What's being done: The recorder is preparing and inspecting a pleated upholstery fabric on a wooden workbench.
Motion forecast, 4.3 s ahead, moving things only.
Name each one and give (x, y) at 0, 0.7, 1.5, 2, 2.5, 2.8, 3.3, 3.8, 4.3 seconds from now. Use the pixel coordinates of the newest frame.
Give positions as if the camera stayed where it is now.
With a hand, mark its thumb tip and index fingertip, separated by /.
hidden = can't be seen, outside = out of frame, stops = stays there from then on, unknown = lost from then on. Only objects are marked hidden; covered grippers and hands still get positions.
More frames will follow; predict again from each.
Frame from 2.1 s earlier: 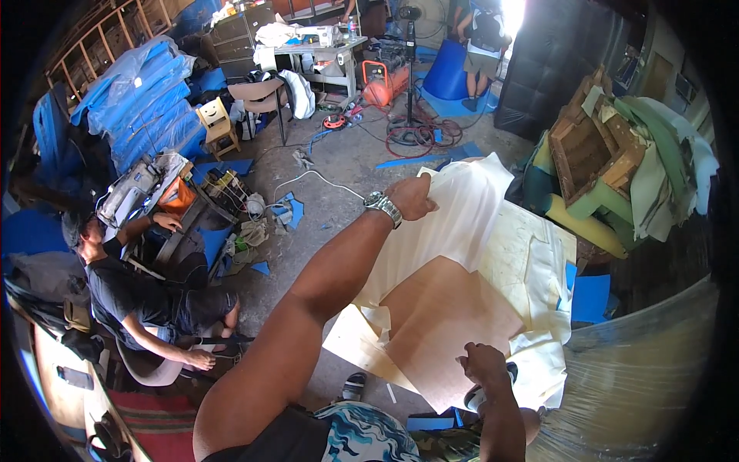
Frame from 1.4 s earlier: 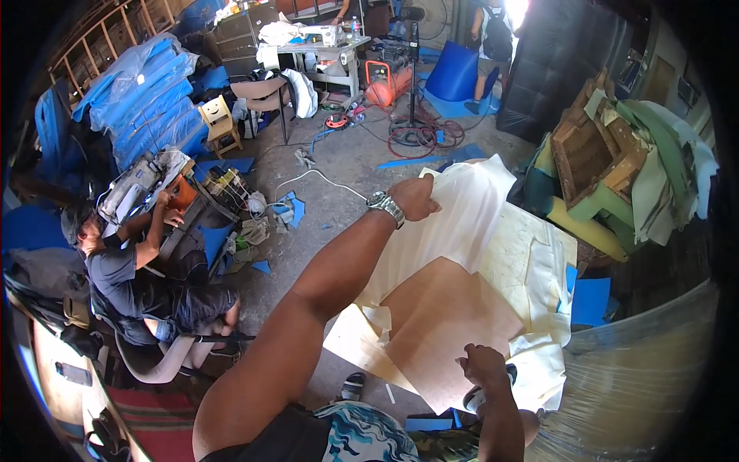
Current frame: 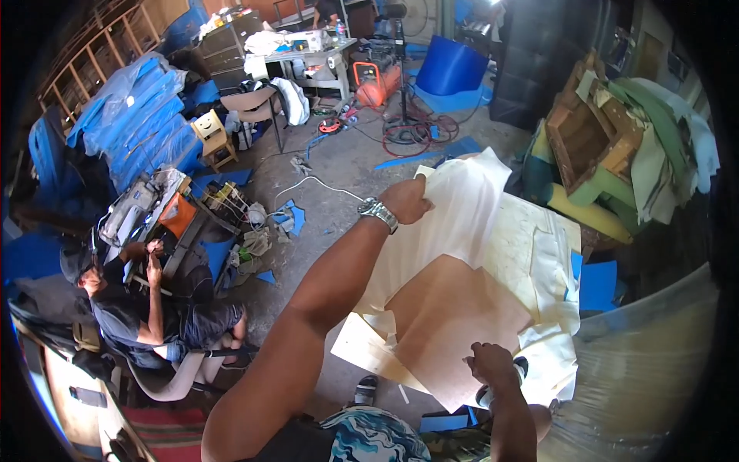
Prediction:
left hand: (431, 206)/(419, 189) (431, 207)/(417, 191) (431, 207)/(418, 189) (430, 207)/(417, 189) (430, 205)/(416, 191) (430, 205)/(417, 190) (428, 203)/(419, 187) (423, 198)/(415, 186) (420, 194)/(414, 183)
right hand: (466, 360)/(478, 355) (464, 361)/(476, 354) (464, 360)/(476, 353) (466, 360)/(476, 353) (465, 360)/(476, 353) (465, 360)/(476, 353) (463, 360)/(472, 354) (514, 340)/(518, 333) (533, 381)/(533, 383)

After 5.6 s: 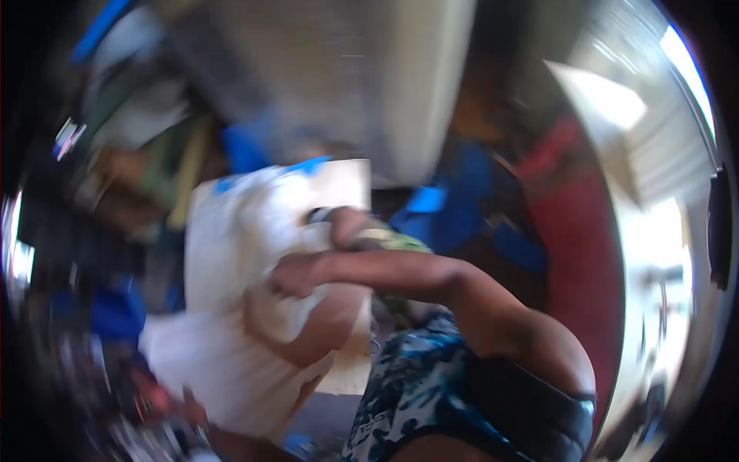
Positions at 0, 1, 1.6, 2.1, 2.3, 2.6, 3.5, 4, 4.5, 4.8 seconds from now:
loose cream fabric piece: (283, 260) (297, 311) (292, 323) (447, 404) (477, 419) (337, 442) (161, 376) stops
left hand: (180, 384)/(171, 389) (328, 316)/(333, 312) (331, 375)/(280, 377) (418, 435)/(411, 436) (390, 444)/(387, 443) (249, 450)/(251, 439) (233, 423)/(218, 426) (232, 423)/(218, 426) (172, 372)/(170, 387) (183, 376)/(180, 388)
right hand: (290, 297)/(286, 294) (251, 317)/(228, 298) (269, 350)/(275, 355) (323, 354)/(316, 343) (347, 341)/(344, 330) (377, 327)/(373, 317) (352, 334)/(348, 321) (283, 322)/(277, 313) (295, 317)/(290, 307) (312, 321)/(304, 312)

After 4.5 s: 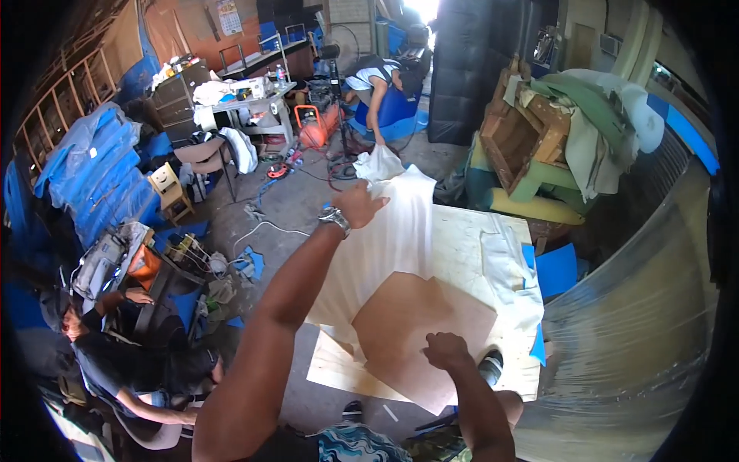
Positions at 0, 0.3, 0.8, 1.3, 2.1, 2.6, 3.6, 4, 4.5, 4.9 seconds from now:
left hand: (385, 203)/(363, 189) (376, 212)/(360, 200) stops
right hand: (423, 352)/(432, 345) (420, 370)/(427, 362) (415, 370)/(423, 362) (419, 369)/(428, 361) (417, 368)/(426, 360) stops

